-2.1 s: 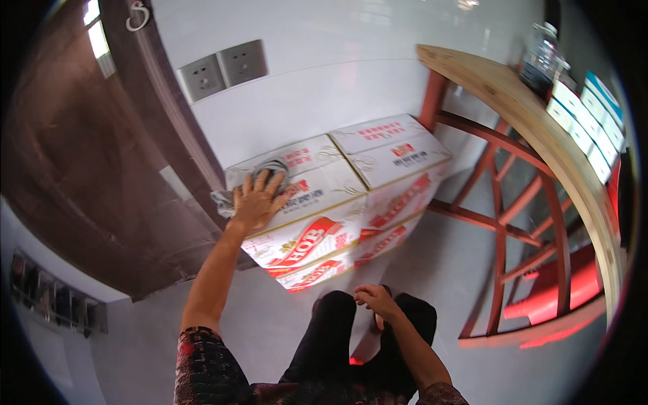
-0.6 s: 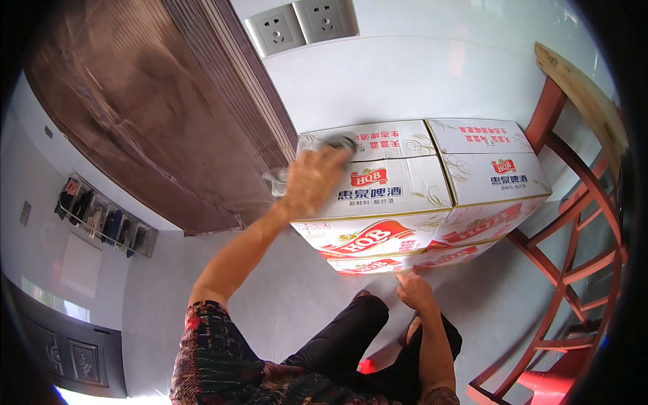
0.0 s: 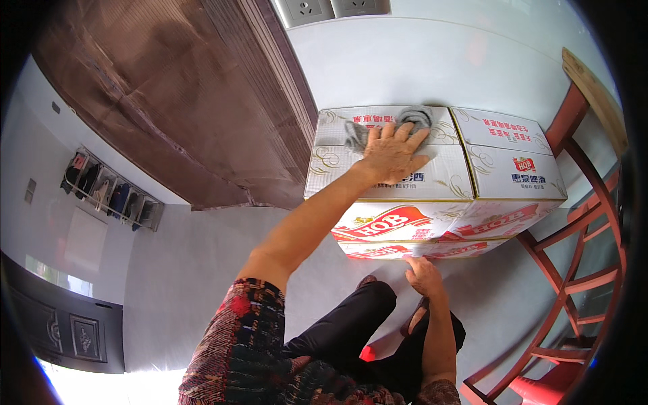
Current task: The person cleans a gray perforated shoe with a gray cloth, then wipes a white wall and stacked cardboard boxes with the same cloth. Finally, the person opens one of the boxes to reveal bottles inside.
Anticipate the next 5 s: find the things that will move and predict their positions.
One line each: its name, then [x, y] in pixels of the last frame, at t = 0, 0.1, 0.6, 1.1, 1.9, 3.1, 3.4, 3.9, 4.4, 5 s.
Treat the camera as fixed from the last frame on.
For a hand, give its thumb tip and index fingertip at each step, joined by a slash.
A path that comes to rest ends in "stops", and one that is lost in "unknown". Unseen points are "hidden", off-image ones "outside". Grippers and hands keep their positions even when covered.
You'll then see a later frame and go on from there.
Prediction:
gray cloth: [393, 127] [369, 129] [324, 166] [437, 140] [280, 142] [359, 82] [312, 83] [473, 142] [515, 183] [481, 242]
left hand: [426, 161]/[424, 131] [410, 165]/[404, 134] [354, 197]/[360, 171] [472, 179]/[474, 150] [277, 111]/[257, 97] [354, 109]/[385, 102] [306, 107]/[339, 95] [475, 165]/[493, 153] [510, 212]/[530, 206] [485, 244]/[493, 231]
right hand: [407, 271]/[408, 260] [412, 270]/[412, 260] [413, 273]/[415, 263] [414, 270]/[416, 261] [419, 275]/[422, 264] [418, 268]/[421, 258] [420, 268]/[423, 256] [427, 271]/[432, 261] [440, 260]/[443, 250] [476, 252]/[487, 232]

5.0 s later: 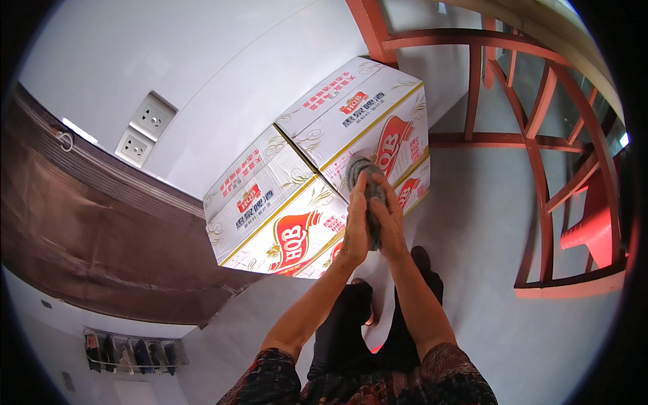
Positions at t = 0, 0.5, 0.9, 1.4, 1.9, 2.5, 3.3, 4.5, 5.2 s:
gray cloth: [367, 192] [376, 203] [368, 178] [369, 117] [411, 171] [323, 129] [404, 166] [312, 194] [424, 147]
left hand: [361, 194]/[371, 175] [338, 171]/[296, 124] [338, 167]/[300, 136] [336, 170]/[303, 136] [333, 172]/[300, 138] [323, 160]/[305, 135] [335, 161]/[308, 135] [333, 156]/[308, 133] [337, 170]/[308, 135]
right hand: [370, 203]/[373, 179] [387, 200]/[385, 173] [379, 170]/[381, 149] [358, 138]/[381, 122] [419, 162]/[420, 165] [330, 152]/[345, 127] [390, 169]/[402, 173] [296, 211]/[320, 186] [417, 145]/[429, 143]

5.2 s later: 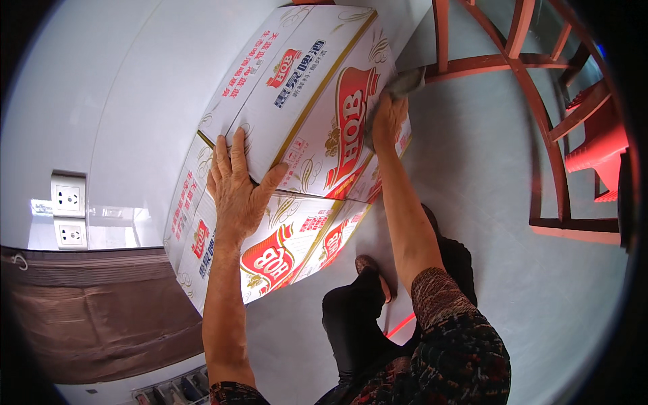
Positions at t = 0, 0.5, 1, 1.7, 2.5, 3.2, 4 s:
gray cloth: [395, 93] [344, 212] [259, 193] [331, 220] [324, 253] [281, 289] [220, 283]
left hand: [289, 170]/[238, 134] [288, 165]/[240, 133] [223, 265]/[183, 231] [231, 278]/[204, 256] [227, 286]/[203, 264] [267, 299]/[281, 290] [211, 283]/[214, 283]
right hand: [385, 94]/[398, 86] [346, 199]/[347, 202] [250, 225]/[269, 195] [332, 190]/[331, 186] [331, 245]/[319, 246] [280, 282]/[266, 285] [211, 293]/[187, 285]

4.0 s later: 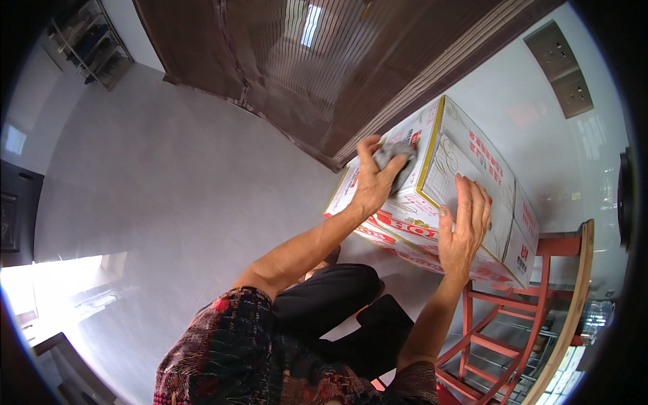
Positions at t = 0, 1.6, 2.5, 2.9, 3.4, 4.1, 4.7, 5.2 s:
gray cloth: [395, 162] [334, 190] [418, 123] [394, 147] [370, 149] [405, 195] [510, 237] [506, 205]
white cardboard beer box: [446, 182] [446, 182] [446, 182] [446, 182] [467, 200] [456, 201] stops
left hand: [403, 157]/[378, 139] [338, 192]/[335, 194] [421, 131]/[421, 121] [397, 158]/[394, 152] [371, 145]/[370, 139] [406, 227]/[421, 183] [431, 247]/[460, 213] [442, 247]/[456, 215]
right hand: [447, 208]/[461, 180] [447, 205]/[455, 177] [432, 203]/[457, 175] [444, 176]/[465, 164] [485, 197]/[494, 192] [444, 273]/[454, 258] [501, 246]/[513, 239] [498, 210]/[508, 202]

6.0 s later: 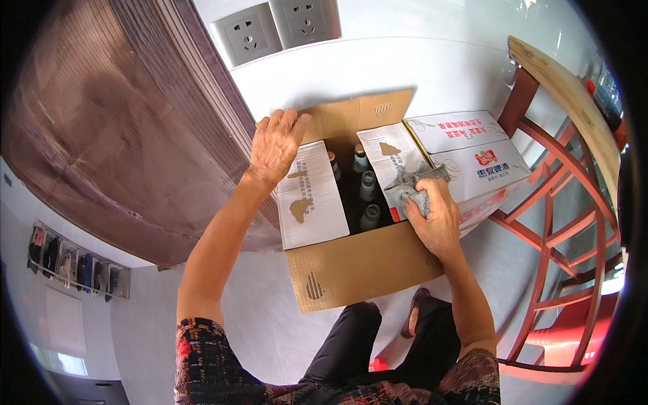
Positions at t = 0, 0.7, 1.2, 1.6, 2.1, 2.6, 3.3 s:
gray cloth: [417, 188] [393, 162] [454, 132] [498, 166] [502, 156] [502, 152] [411, 230]
left hand: [292, 135]/[304, 119] [340, 168]/[327, 117] [307, 152]/[305, 134] [277, 150]/[274, 127] [250, 192]/[244, 171] [332, 291]/[305, 228] [344, 227]/[333, 201]
right hand: [413, 201]/[421, 187] [396, 198]/[386, 199] [462, 157]/[442, 145] [494, 164]/[470, 148] [491, 173]/[477, 156] [498, 171]/[487, 143] [411, 257]/[400, 250]

